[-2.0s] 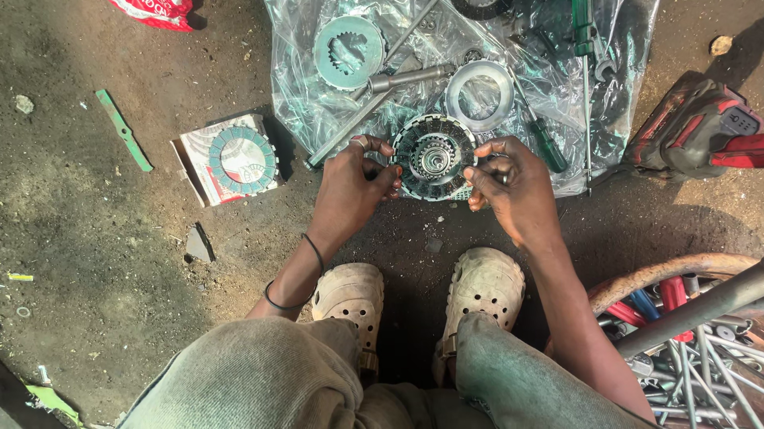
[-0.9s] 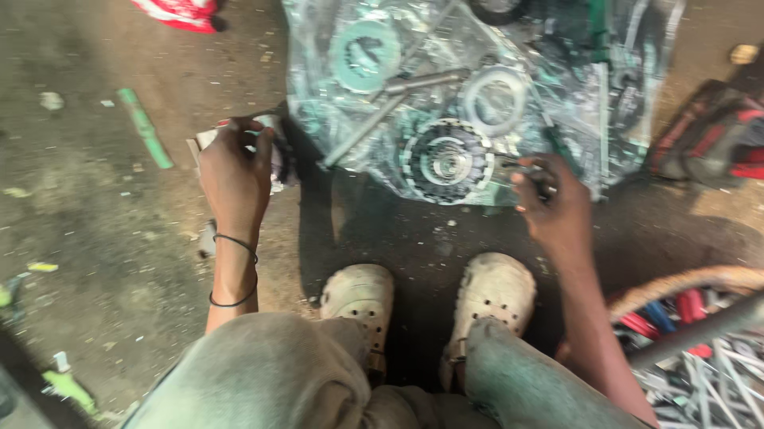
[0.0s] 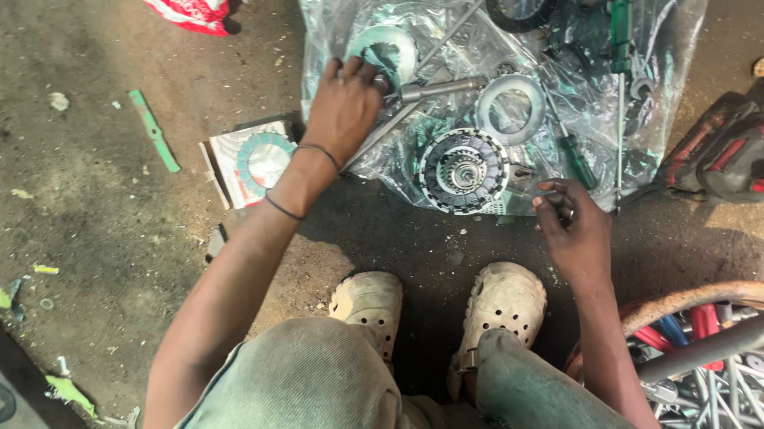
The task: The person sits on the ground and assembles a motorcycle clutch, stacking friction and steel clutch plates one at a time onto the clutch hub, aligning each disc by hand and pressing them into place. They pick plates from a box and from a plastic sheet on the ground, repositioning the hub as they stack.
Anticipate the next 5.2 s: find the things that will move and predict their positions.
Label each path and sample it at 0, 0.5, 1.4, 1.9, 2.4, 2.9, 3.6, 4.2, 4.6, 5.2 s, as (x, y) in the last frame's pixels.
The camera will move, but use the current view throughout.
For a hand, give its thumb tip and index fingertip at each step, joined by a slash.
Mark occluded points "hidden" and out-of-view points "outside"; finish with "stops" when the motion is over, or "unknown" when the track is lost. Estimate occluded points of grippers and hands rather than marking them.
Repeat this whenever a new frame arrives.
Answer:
silver steel plate with inner teeth: (382, 60) (373, 58) (439, 120) (493, 174) (474, 212) (457, 177) (464, 172) stops
left hand: (377, 94)/(379, 91) (362, 97)/(368, 63) (382, 108)/(401, 134) (433, 194)/(461, 192) (436, 222)/(456, 220) (417, 171)/(416, 143) (436, 177)/(430, 143) (439, 179)/(435, 146) (440, 180)/(434, 149) (436, 170)/(424, 145)
right hand: (539, 200)/(543, 187) (544, 203)/(548, 188) (540, 194)/(539, 177) (520, 192)/(508, 172) (500, 211)/(495, 187) (479, 189)/(486, 166) (483, 180)/(495, 156) (481, 176)/(501, 165) (483, 177)/(503, 170) (480, 175)/(504, 142)

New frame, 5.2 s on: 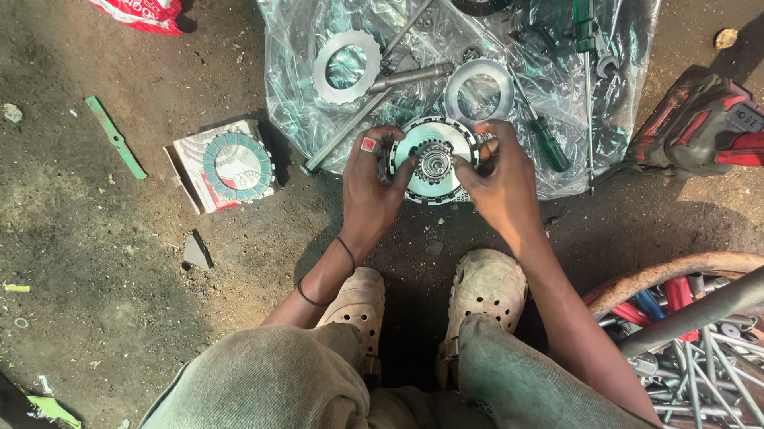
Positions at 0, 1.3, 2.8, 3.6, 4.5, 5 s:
dark steel plate with inner teeth: (481, 4) (481, 4) (441, 203) (436, 230) (527, 118) (516, 122)
left hand: (411, 161)/(397, 136) (337, 151)/(325, 133) (404, 185)/(431, 195) (421, 205)/(424, 218) (228, 166)/(192, 157) (198, 158)/(194, 148)
right hand: (456, 163)/(478, 129) (541, 125)/(547, 115) (491, 208)/(480, 205) (471, 225)/(463, 213) (540, 143)/(557, 125) (561, 150)/(588, 124)

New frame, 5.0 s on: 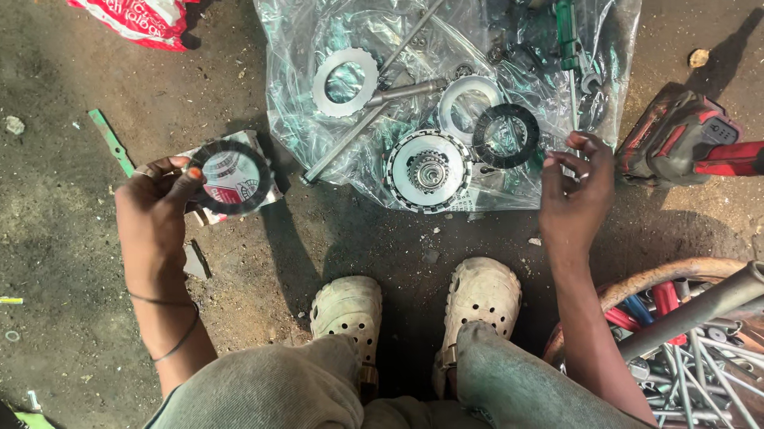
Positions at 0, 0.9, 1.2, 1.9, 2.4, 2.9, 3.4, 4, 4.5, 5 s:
teal friction clutch plate: (229, 178) (416, 212) (430, 180) (430, 200) (435, 200) (431, 174) (433, 172) (431, 171) stops
left hand: (194, 170)/(189, 161) (371, 198)/(380, 188) (372, 182)/(380, 167) (384, 195)/(393, 195) (393, 193)/(397, 185) (393, 186)/(382, 163) (398, 194)/(387, 167) (398, 195)/(386, 170) (399, 191)/(383, 168) (403, 193)/(380, 160)
right hand: (550, 162)/(575, 137) (459, 217)/(453, 210) (474, 181)/(470, 171) (475, 189)/(467, 181) (476, 179)/(469, 170) (468, 165)/(470, 151) (473, 161)/(474, 147) (468, 160)/(470, 150) (464, 160)/(467, 146) (458, 178)/(460, 166)

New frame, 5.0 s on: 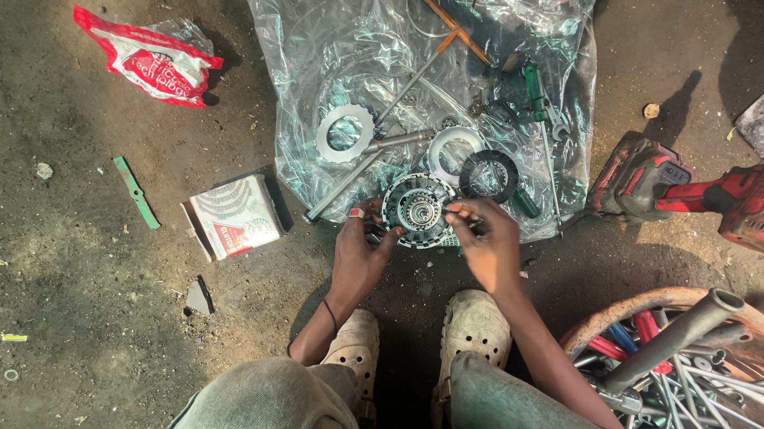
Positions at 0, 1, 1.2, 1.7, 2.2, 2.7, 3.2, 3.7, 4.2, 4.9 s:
dark steel plate with inner teeth: (488, 178) (494, 177) (516, 174) (510, 201) (432, 222) (424, 223) (422, 219) (420, 217) (417, 217) (412, 210)
left hand: (398, 232)/(377, 202) (393, 232)/(381, 211) (380, 212)/(374, 196) (432, 175)/(412, 162) (398, 214)/(401, 204) (392, 214)/(413, 200) (393, 207)/(398, 198) (397, 204)/(397, 195) (397, 201)/(395, 192) (399, 209)/(377, 184)
right hand: (449, 219)/(451, 208) (506, 178)/(529, 176) (525, 178)/(540, 173) (556, 203)/(553, 184) (453, 241)/(457, 234) (446, 248)/(453, 245) (447, 239)/(455, 233) (438, 238)/(452, 238) (437, 234)/(461, 227) (450, 228)/(466, 217)

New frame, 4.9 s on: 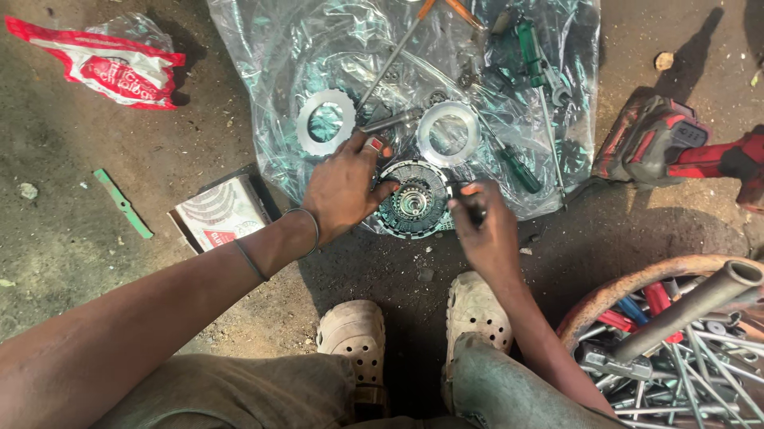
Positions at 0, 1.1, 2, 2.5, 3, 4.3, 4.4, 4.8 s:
silver ring with notched rim: (326, 122) (326, 116) (306, 158) (256, 99) outside (389, 63) (421, 105) (454, 174)
shiny silver ring with notched rim: (448, 133) (448, 133) (456, 111) (466, 113) (350, 136) (269, 307) stops
left hand: (395, 187)/(370, 163) (343, 148)/(331, 135) (302, 111)/(305, 124) (247, 73)/(250, 83) outside (368, 29)/(390, 26) (399, 50)/(422, 56) (454, 97)/(457, 117)
right hand: (450, 202)/(467, 190) (763, 194)/outside (458, 87)/(474, 60) (505, 101)/(505, 84) (399, 136)/(403, 119) unknown

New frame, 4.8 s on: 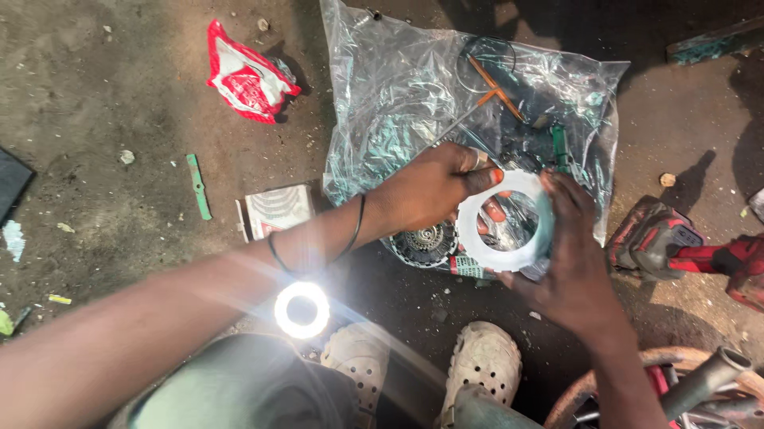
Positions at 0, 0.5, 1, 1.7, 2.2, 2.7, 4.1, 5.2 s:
silver ring with notched rim: (505, 220) (493, 228) (459, 219) (428, 248) stops
left hand: (500, 177)/(496, 194) (470, 185)/(465, 206) (427, 197)/(435, 196) (409, 213)/(412, 212) (404, 208)/(394, 206) (408, 218)/(401, 215) (405, 230)/(403, 218) (398, 230)/(395, 221)
right hand: (497, 276)/(545, 179) (478, 279)/(528, 200) (441, 266)/(501, 179) (414, 276)/(444, 212) (405, 279)/(444, 219) (407, 277)/(448, 212) (411, 283)/(447, 213) (430, 284)/(474, 237)

